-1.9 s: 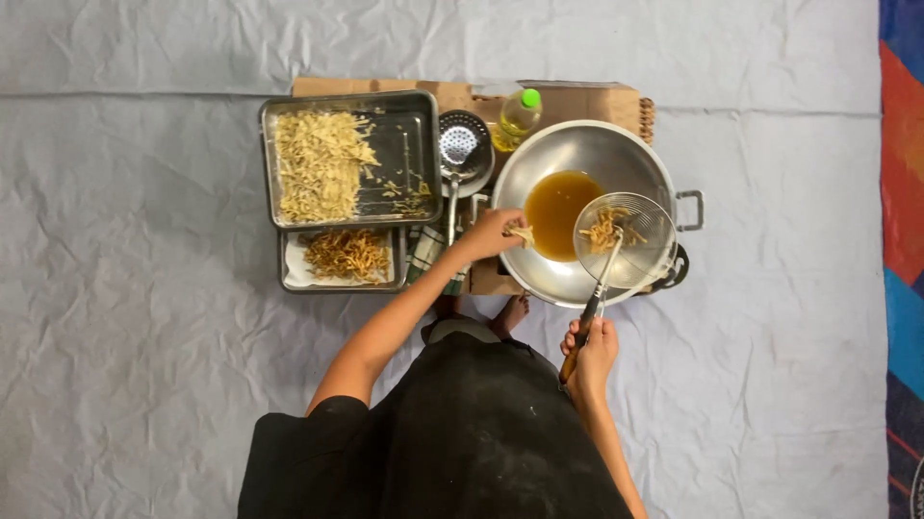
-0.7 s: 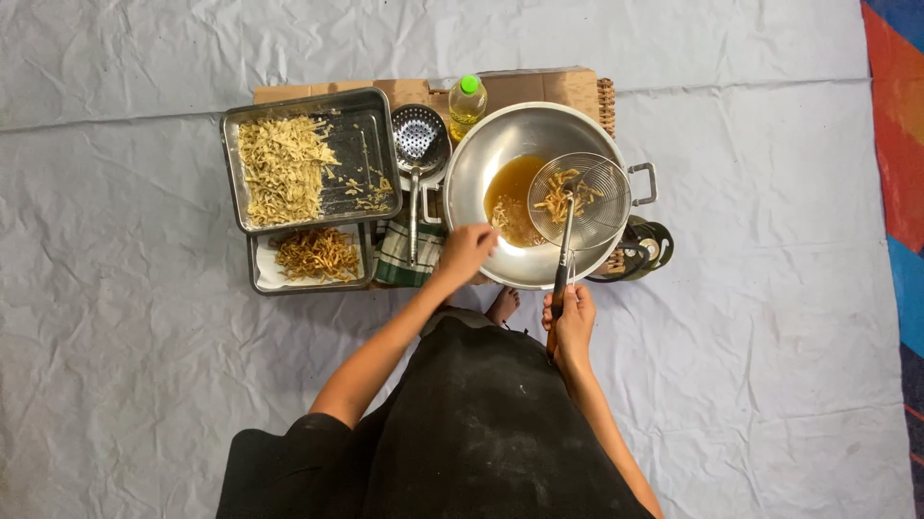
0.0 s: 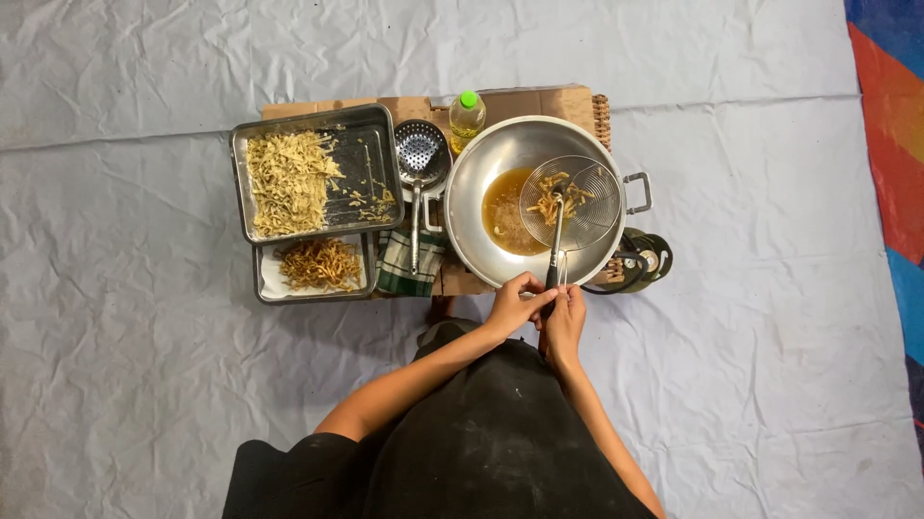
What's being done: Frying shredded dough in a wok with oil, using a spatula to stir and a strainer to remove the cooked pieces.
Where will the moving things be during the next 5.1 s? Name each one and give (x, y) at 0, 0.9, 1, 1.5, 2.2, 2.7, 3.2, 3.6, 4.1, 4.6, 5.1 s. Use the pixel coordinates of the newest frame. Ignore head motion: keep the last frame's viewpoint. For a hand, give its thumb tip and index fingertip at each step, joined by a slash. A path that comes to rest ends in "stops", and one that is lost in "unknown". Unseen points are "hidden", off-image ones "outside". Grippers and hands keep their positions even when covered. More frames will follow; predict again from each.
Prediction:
wire mesh strainer: (572, 203) (612, 202) (616, 198) (616, 198) (605, 197) (614, 196) (610, 194) (607, 193) (603, 181) (591, 168) (561, 206)
metal spatula with dark handle: (554, 257) (473, 245) (480, 248) (492, 235) (487, 244) (495, 238) (497, 235) (492, 247) (484, 237) (480, 245) (470, 253)
batch of golden fried dough strips: (557, 198) (598, 196) (600, 192) (600, 192) (589, 191) (599, 191) (594, 188) (591, 188) (584, 170) (572, 160) (544, 207)
left hand: (555, 289)/(545, 289) (452, 277)/(445, 275) (461, 281)/(455, 272) (477, 267)/(472, 265) (472, 276)/(467, 271) (482, 269)/(476, 265) (483, 264)/(480, 252) (479, 277)/(475, 270) (468, 272)/(463, 275) (473, 290)/(466, 284) (473, 300)/(464, 294)
right hand: (564, 288)/(551, 291) (608, 287)/(596, 289) (607, 285)/(597, 288) (609, 285)/(597, 289) (603, 284)/(591, 289) (609, 285)/(598, 290) (609, 283)/(596, 287) (606, 283)/(595, 287) (604, 282)/(592, 287) (611, 265)/(604, 272) (597, 282)/(589, 291)

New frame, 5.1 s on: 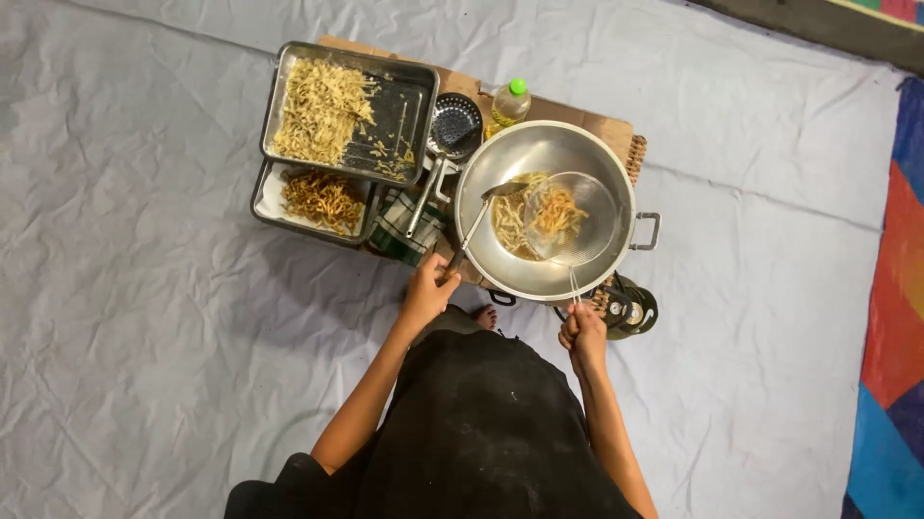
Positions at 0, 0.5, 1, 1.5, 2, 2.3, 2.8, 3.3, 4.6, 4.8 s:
wire mesh strainer: (572, 218) (554, 157) (348, 151) (298, 169) (294, 161) (323, 117) (558, 122) (607, 210) (564, 206) (561, 205)
metal spatula with dark handle: (471, 231) (481, 247) (479, 250) (458, 238) (434, 224) (431, 216) (464, 209) (496, 205) (580, 228) (585, 231)
batch of golden fried dough strips: (556, 212) (546, 155) (366, 157) (335, 199) stops
left hand: (458, 276)/(451, 268) (456, 288)/(455, 270) (450, 285)/(443, 271) (422, 258)/(414, 254) (396, 257)/(385, 259) (389, 253)/(393, 237) (436, 248)/(433, 238) (473, 247)/(475, 250) (571, 269)/(574, 278) (549, 272)/(548, 286)
right hand: (581, 302)/(570, 308) (585, 252)/(568, 258) (403, 207)/(400, 213) (363, 204)/(362, 196) (358, 194)/(358, 189) (381, 171)/(386, 180) (558, 233)/(542, 235) (607, 287)/(589, 288) (564, 284)/(549, 306) (565, 283)/(550, 303)

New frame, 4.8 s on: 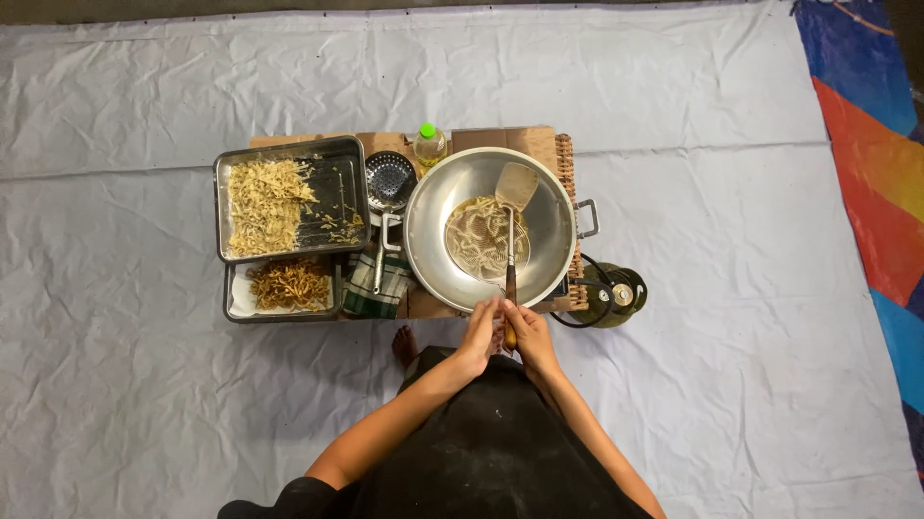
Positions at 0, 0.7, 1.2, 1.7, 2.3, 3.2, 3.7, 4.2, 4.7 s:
wire mesh strainer: (482, 232) (472, 232) (432, 221) (426, 218) (422, 222) stops
metal spatula with dark handle: (511, 248) (505, 245) (551, 244) (505, 270) (546, 248) (554, 240) (551, 236) (524, 247) (528, 267)
left hand: (496, 294)/(502, 308) (500, 306)/(502, 315) (417, 296)/(426, 300) (408, 294)/(414, 299) stops
right hand: (510, 301)/(503, 325) (503, 314)/(497, 331) (566, 302)/(570, 307) (527, 301)/(536, 295) (559, 295)/(567, 283) (565, 290)/(572, 280) (560, 286)/(568, 274) (546, 294)/(552, 280) (540, 300)/(546, 291)

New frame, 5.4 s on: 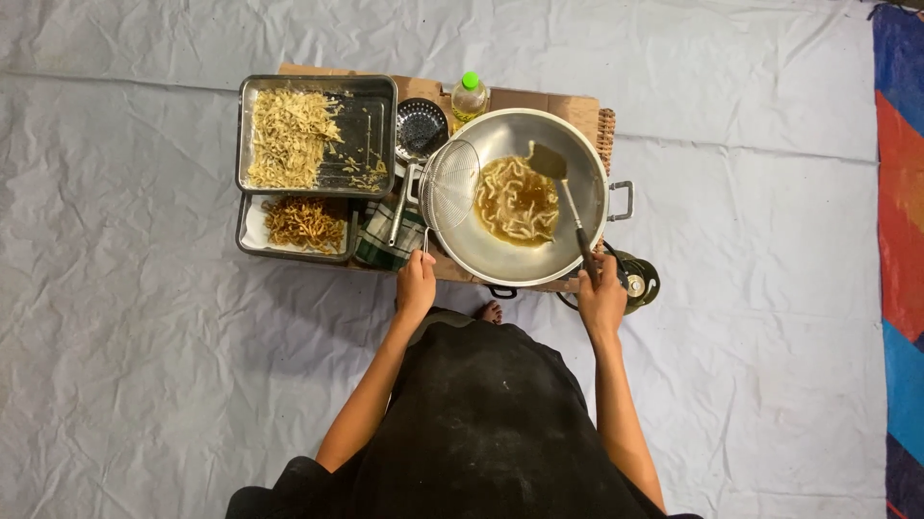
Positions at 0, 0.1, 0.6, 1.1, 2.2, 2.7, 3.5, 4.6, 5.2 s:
metal spatula with dark handle: (572, 208) (587, 209) (528, 234) (579, 203) (527, 217) (562, 213) (550, 221) (541, 225) (556, 231)
left hand: (426, 256)/(431, 261) (426, 256)/(431, 261) (427, 257)/(432, 262) (425, 257)/(431, 262) (424, 256)/(429, 260) (431, 256)/(438, 261) (444, 257)/(453, 265) (440, 257)/(449, 263) (423, 239)/(430, 244)
right hand: (581, 272)/(593, 257) (590, 269)/(601, 255) (547, 271)/(552, 263) (581, 265)/(592, 250) (545, 271)/(550, 256) (568, 271)/(577, 258) (564, 276)/(570, 261) (557, 272)/(563, 262) (556, 268)/(566, 260)

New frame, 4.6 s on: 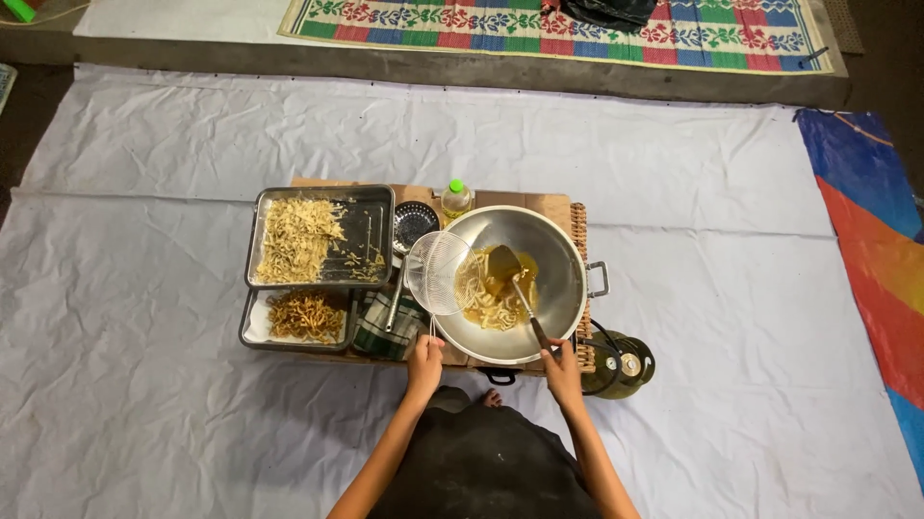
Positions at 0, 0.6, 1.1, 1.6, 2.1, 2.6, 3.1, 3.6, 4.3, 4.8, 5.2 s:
wire mesh strainer: (442, 272) (443, 259) (443, 251) (446, 248) (441, 242) (442, 253) (442, 249) stops
metal spatula with dark handle: (525, 304) (540, 309) (501, 303) (538, 312) (497, 313) (493, 306) (495, 323) (508, 314) (506, 320) (520, 325) (504, 311)
handful of pale dough strips: (491, 293) (495, 289) (489, 283) (494, 284) (486, 285) (494, 293) (499, 279) (489, 279) (493, 279) (483, 271) (491, 275)
left hand: (433, 339)/(442, 345) (416, 323)/(423, 327) (405, 307)/(412, 313) (401, 300)/(408, 306) (393, 295)/(398, 301) stops
right hand: (545, 348)/(550, 338) (544, 345)/(553, 337) (509, 353)/(514, 347) (523, 366)/(534, 358) (494, 362)/(500, 359) (492, 355)/(499, 347) (501, 360)/(507, 357) (511, 351)/(517, 348) (512, 346)/(517, 344) (531, 359)/(536, 357) (510, 343)/(515, 341)

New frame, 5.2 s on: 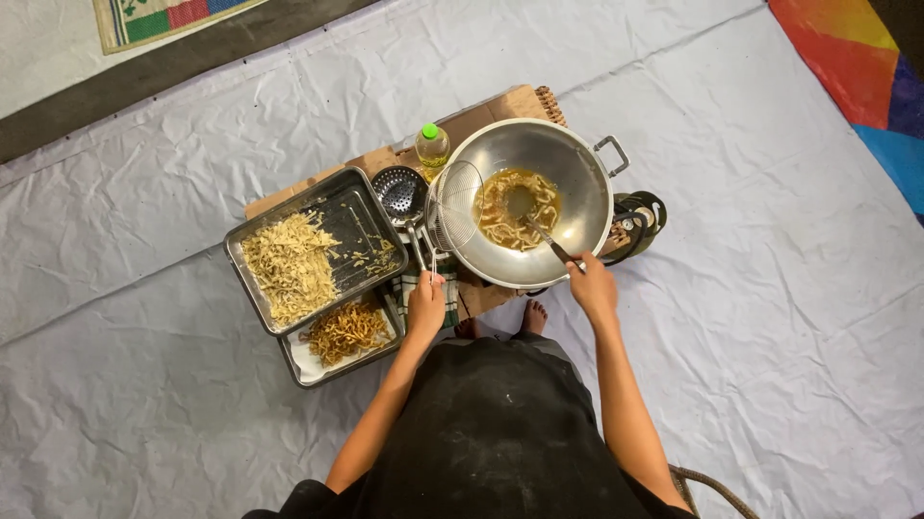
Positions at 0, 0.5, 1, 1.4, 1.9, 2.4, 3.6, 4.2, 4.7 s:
metal spatula with dark handle: (546, 236) (549, 246) (586, 217) (564, 249) (534, 255) (572, 223) (583, 214) (545, 227) (579, 194)
left hand: (437, 281)/(443, 283) (435, 281)/(441, 284) (431, 280)/(437, 283) (433, 280)/(440, 283) (431, 280)/(438, 282) (433, 281)/(440, 283) (435, 281)/(442, 284) (443, 280)/(451, 282) (462, 276)/(468, 276)
right hand: (569, 264)/(568, 259) (571, 262)/(572, 259) (606, 260)/(612, 248) (588, 277)/(588, 270) (575, 280)/(571, 275) (594, 260)/(597, 251) (612, 262)/(617, 254) (577, 256)/(576, 254) (616, 232)/(617, 224)

